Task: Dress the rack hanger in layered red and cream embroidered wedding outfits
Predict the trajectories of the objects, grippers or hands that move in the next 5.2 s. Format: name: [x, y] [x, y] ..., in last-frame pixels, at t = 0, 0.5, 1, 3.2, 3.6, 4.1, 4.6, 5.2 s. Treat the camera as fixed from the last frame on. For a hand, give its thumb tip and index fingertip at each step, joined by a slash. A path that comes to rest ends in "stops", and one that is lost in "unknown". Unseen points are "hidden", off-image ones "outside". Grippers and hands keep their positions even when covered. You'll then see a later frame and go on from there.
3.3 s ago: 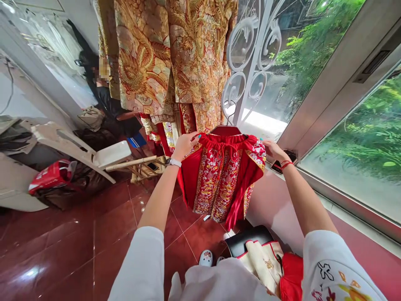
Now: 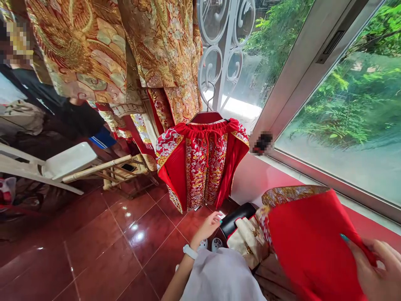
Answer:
red and gold embroidered jacket: hidden [247, 211] [226, 185] [152, 229] [68, 255] [104, 175] [154, 183] [166, 165]
red embroidered pleated skirt: [203, 163] [203, 163] [203, 163] [203, 163] [203, 163] [207, 169] [217, 177] [219, 174]
left hand: [223, 225]/[224, 218] [237, 239]/[233, 215] [237, 154]/[233, 149] [131, 239]/[128, 230] [61, 149]/[63, 143] [106, 108]/[90, 113] [175, 115]/[174, 119] [175, 165]/[167, 151]

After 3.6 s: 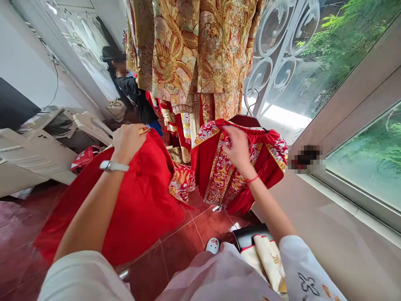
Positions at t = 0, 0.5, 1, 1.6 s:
red and gold embroidered jacket: [132, 201] [158, 154] [191, 168] [202, 156]
red embroidered pleated skirt: [235, 167] [237, 167] [245, 176] [247, 173]
left hand: [144, 130]/[144, 127] [171, 106]/[160, 109] [219, 115]/[216, 119] [209, 159]/[205, 145]
right hand: [223, 143]/[222, 129] [271, 148]/[267, 142] [268, 152]/[263, 144] [267, 150]/[261, 144]

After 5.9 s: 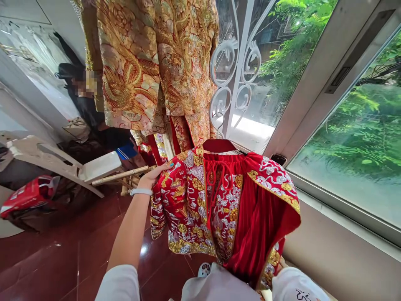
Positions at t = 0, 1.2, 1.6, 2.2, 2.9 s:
red and gold embroidered jacket: [183, 201] [186, 201] [181, 197] [194, 188] [203, 175]
red embroidered pleated skirt: hidden hidden hidden [238, 195] [236, 184]
left hand: [176, 166]/[177, 165] [181, 169]/[182, 169] [175, 165]/[175, 162] [182, 166]/[180, 161] [234, 169]/[244, 163]

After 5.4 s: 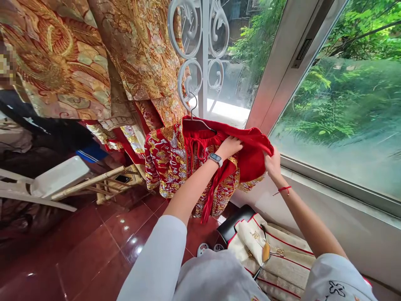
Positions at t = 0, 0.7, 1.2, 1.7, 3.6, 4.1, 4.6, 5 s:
red and gold embroidered jacket: [197, 159] [197, 160] [206, 158] [204, 162] [193, 171] [191, 164] [192, 162] [191, 165]
red embroidered pleated skirt: [214, 182] [221, 187] hidden hidden [195, 146] stops
right hand: [264, 151]/[264, 150] [267, 165]/[259, 158] [278, 152]/[269, 149] [266, 173]/[259, 165] [235, 151]/[238, 140] [235, 127]/[234, 129] [232, 135]/[230, 136] [211, 169]/[210, 169]

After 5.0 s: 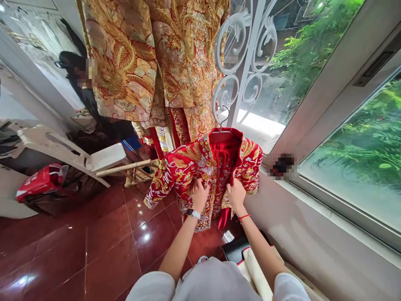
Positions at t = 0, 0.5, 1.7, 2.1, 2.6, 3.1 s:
red and gold embroidered jacket: [210, 174] [216, 177] [213, 172] [214, 175] [216, 176] [217, 167]
right hand: [229, 183]/[228, 182] [225, 193]/[222, 193] [257, 175]/[260, 171] [226, 208]/[226, 210] [219, 232]/[221, 229] unknown

